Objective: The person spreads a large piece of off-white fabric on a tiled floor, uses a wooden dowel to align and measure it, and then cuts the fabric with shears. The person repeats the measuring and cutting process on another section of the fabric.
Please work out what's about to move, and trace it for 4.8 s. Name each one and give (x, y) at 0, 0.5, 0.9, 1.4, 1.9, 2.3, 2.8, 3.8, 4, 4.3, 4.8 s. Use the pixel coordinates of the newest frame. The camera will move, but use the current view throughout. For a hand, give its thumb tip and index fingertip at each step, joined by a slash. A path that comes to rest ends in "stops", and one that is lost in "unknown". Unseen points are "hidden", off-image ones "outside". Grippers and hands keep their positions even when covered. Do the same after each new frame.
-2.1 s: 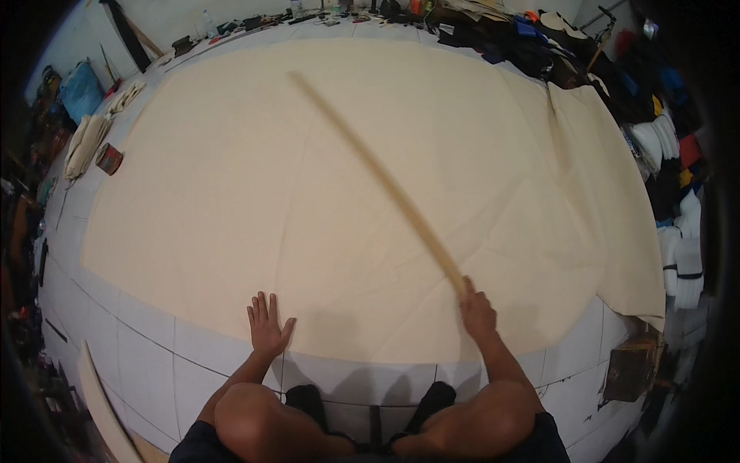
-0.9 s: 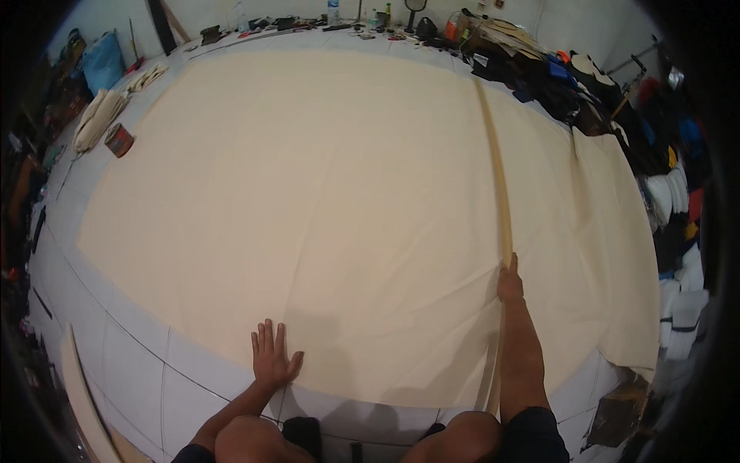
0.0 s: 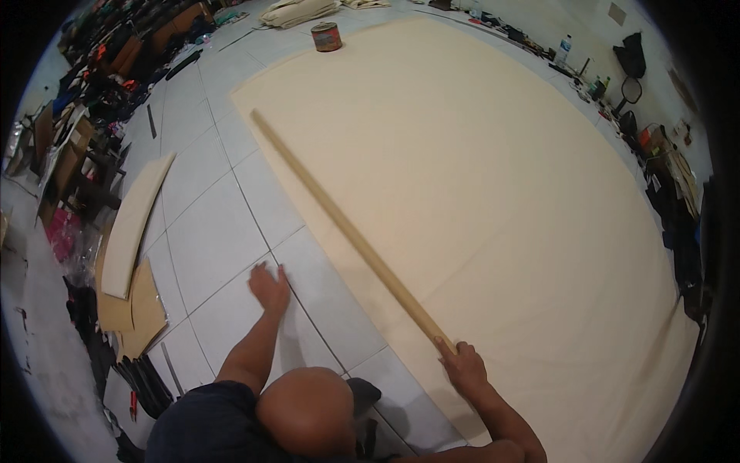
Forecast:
long wooden dowel: (361, 244) (370, 162) (258, 201) (289, 279) (289, 279) (289, 279) (289, 279) (289, 279) (288, 270) (272, 243) (229, 232)
large off-white fabric sheet: (486, 214) (486, 214) (486, 214) (486, 214) (486, 214) (486, 214) (528, 266) (509, 245) (502, 241) stops
left hand: (283, 271)/(266, 264) (272, 284)/(251, 277) (270, 291)/(248, 282) (261, 282)/(242, 275) (316, 264)/(305, 242) (375, 299)/(379, 269) (344, 253)/(340, 257) (340, 289)/(332, 282) (330, 318)/(311, 296) (309, 279)/(289, 256) (257, 246)/(253, 233)
right hand: (443, 360)/(440, 338) (412, 236)/(417, 210) (306, 271)/(307, 248) (370, 300)/(375, 280) (501, 403)/(521, 390) (456, 426)/(477, 412) (458, 443)/(473, 432) (463, 448)/(481, 439) outside outside outside

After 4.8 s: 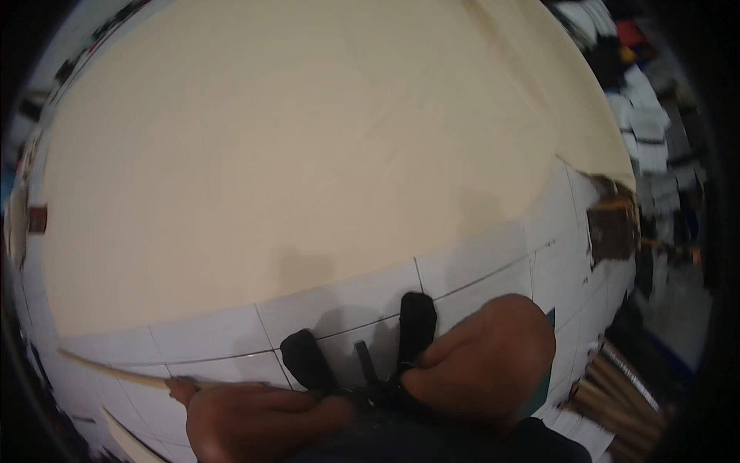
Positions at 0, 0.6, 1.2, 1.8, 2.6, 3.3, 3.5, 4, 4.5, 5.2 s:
long wooden dowel: (156, 382) (178, 382) stops
black metal shears: hidden (501, 281) (435, 296) (415, 286) (417, 283) (412, 270) (413, 264) (410, 253) (407, 245) (401, 226)
large off-white fabric sheet: (306, 133) (306, 133) (343, 151) (347, 151) (331, 159) (328, 157) (328, 155) (325, 155) (325, 146) (324, 143)
left hand: (170, 363)/(159, 361) (312, 241)/(311, 215) (396, 265)/(398, 250) (403, 262)/(405, 256) (405, 261)/(405, 257) (405, 262)/(406, 259) (404, 263)/(406, 259) (401, 267)/(403, 259) (398, 285)/(403, 259) (398, 294)/(396, 262)
right hand: (436, 375)/(441, 360) (438, 354)/(446, 346) (432, 338)/(434, 341) (416, 316)/(415, 313) (417, 310)/(419, 317) (411, 298)/(417, 308) (412, 289)/(418, 299) (409, 277)/(416, 289) (404, 267)/(411, 281) (399, 247)/(404, 264)

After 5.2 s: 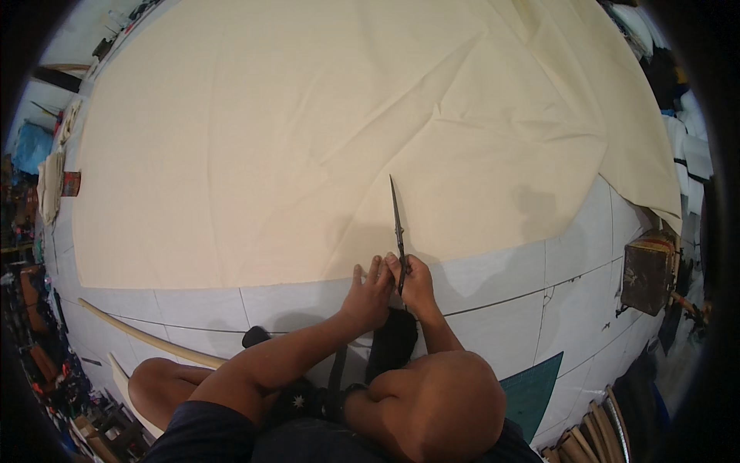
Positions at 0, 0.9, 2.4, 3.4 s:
black metal shears: (399, 231) (397, 194) (392, 160) (384, 110)
large off-white fabric sheet: (335, 133) (336, 128) (333, 114) (336, 106)
left hand: (385, 304)/(389, 269) (383, 306)/(394, 267) (405, 309)/(405, 270) (414, 312)/(408, 275)
right hand: (391, 255)/(397, 273) (387, 212)/(398, 237) (383, 175)/(392, 198) (374, 121)/(388, 144)

